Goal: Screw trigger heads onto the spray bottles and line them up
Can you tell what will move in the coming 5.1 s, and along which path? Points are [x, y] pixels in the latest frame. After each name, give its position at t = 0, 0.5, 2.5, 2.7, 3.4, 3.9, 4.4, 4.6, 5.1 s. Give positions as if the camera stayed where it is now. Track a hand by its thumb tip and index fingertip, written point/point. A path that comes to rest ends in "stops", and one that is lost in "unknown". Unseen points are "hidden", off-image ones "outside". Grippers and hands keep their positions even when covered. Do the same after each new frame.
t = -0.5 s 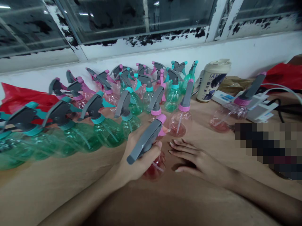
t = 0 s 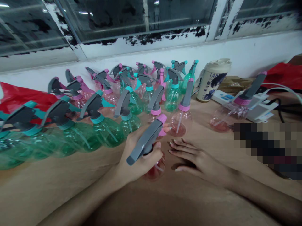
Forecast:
pink spray bottle with grey trigger: [152, 155] [152, 156] [159, 162] [169, 163] [221, 125] [210, 111] [208, 108] stops
pink spray bottle with grey trigger: [235, 108] [235, 108] [235, 108] [235, 108] [235, 108] [235, 108] [235, 108] [232, 106] [226, 106]
left hand: [157, 144]/[168, 134] [155, 145]/[155, 147] [176, 158]/[176, 136] [185, 160]/[184, 133] [174, 167]/[179, 154] [173, 168]/[180, 157] stops

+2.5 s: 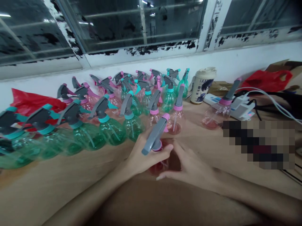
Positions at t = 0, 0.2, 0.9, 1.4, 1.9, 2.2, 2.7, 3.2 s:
pink spray bottle with grey trigger: [158, 151] [165, 151] [208, 121] [200, 111] [198, 109] stops
pink spray bottle with grey trigger: [220, 109] [220, 109] [220, 109] [220, 109] [220, 109] [218, 106] [215, 107] [221, 122]
left hand: [171, 147]/[171, 130] [178, 148]/[177, 127] [171, 159]/[175, 147] [170, 160]/[175, 150] [169, 160]/[175, 151] [169, 160]/[174, 151] [170, 160]/[175, 151] [177, 156]/[183, 151]
right hand: [161, 178]/[159, 146] [162, 180]/[162, 146] [208, 138]/[208, 120] [203, 121]/[205, 109] [200, 119]/[203, 101] [223, 118]/[221, 111] [219, 105]/[218, 100] [227, 123]/[229, 118]

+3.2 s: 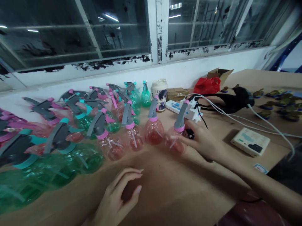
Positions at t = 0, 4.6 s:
pink spray bottle with grey trigger: [178, 132] [96, 197]
left hand: [136, 185]/[141, 178] [79, 191]/[75, 194]
right hand: [175, 137]/[178, 130] [132, 192]/[123, 182]

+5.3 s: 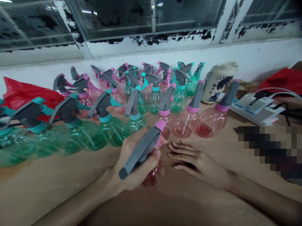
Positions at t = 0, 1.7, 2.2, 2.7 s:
left hand: [156, 150]/[155, 154] [157, 152]/[163, 146] [157, 151]/[155, 151] unknown

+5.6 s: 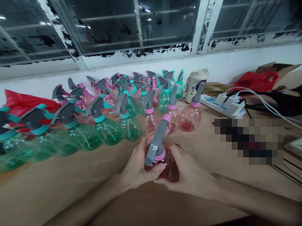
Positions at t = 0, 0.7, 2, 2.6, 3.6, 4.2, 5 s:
pink spray bottle with grey trigger: [160, 156] [212, 121] [209, 115] stops
green spray bottle with grey trigger: hidden hidden hidden outside hidden [49, 194] [103, 163]
left hand: [163, 166]/[158, 132] [152, 166]/[156, 148] [145, 167]/[149, 152] [27, 202]/[34, 188] unknown
right hand: [160, 183]/[159, 150] [217, 133]/[221, 120] [208, 142]/[207, 123] [58, 193]/[54, 183] [59, 218]/[48, 207] [93, 210]/[95, 161] [152, 182]/[142, 142]

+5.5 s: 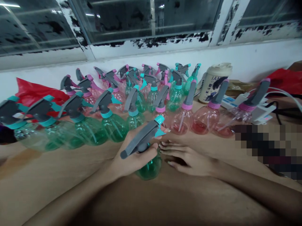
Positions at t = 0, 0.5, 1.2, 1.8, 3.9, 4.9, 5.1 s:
left hand: [157, 144]/[159, 141] [154, 148]/[156, 142] [152, 147]/[160, 140] [159, 158]/[167, 128] [160, 149]/[164, 142] [161, 150]/[170, 137] [162, 150]/[170, 137]
right hand: [172, 166]/[160, 153] [173, 159]/[163, 151] stops

